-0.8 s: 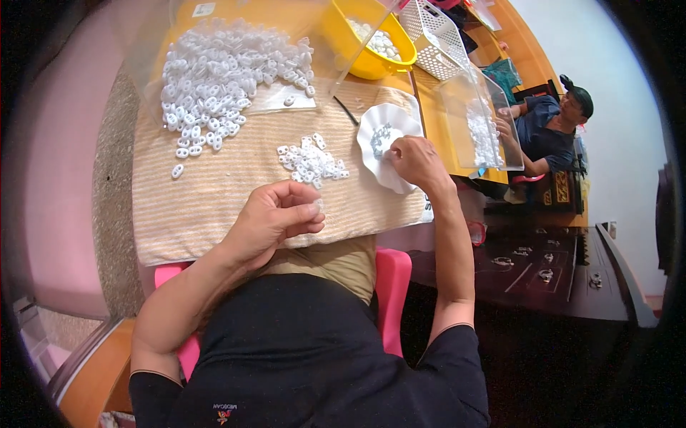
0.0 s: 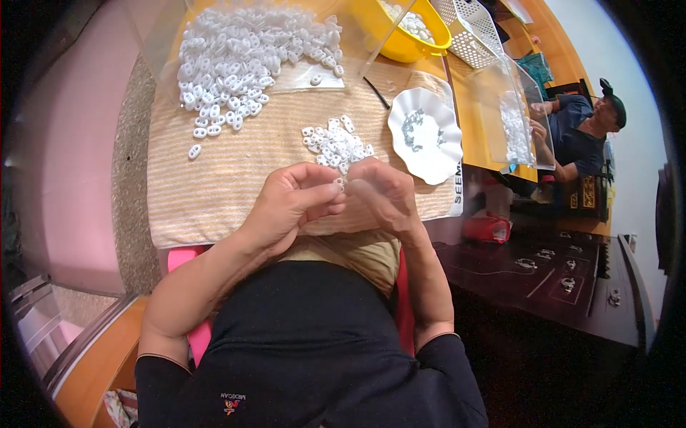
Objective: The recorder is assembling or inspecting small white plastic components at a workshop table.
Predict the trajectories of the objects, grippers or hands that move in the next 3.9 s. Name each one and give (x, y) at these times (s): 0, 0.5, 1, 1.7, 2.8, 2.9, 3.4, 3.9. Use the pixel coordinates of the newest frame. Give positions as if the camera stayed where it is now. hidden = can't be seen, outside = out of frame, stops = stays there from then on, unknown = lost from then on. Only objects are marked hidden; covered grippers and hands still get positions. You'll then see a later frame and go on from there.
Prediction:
small white plastic component: (340, 183) (340, 185) (340, 185) (336, 183) (347, 179) (344, 178) (349, 174) (349, 172)

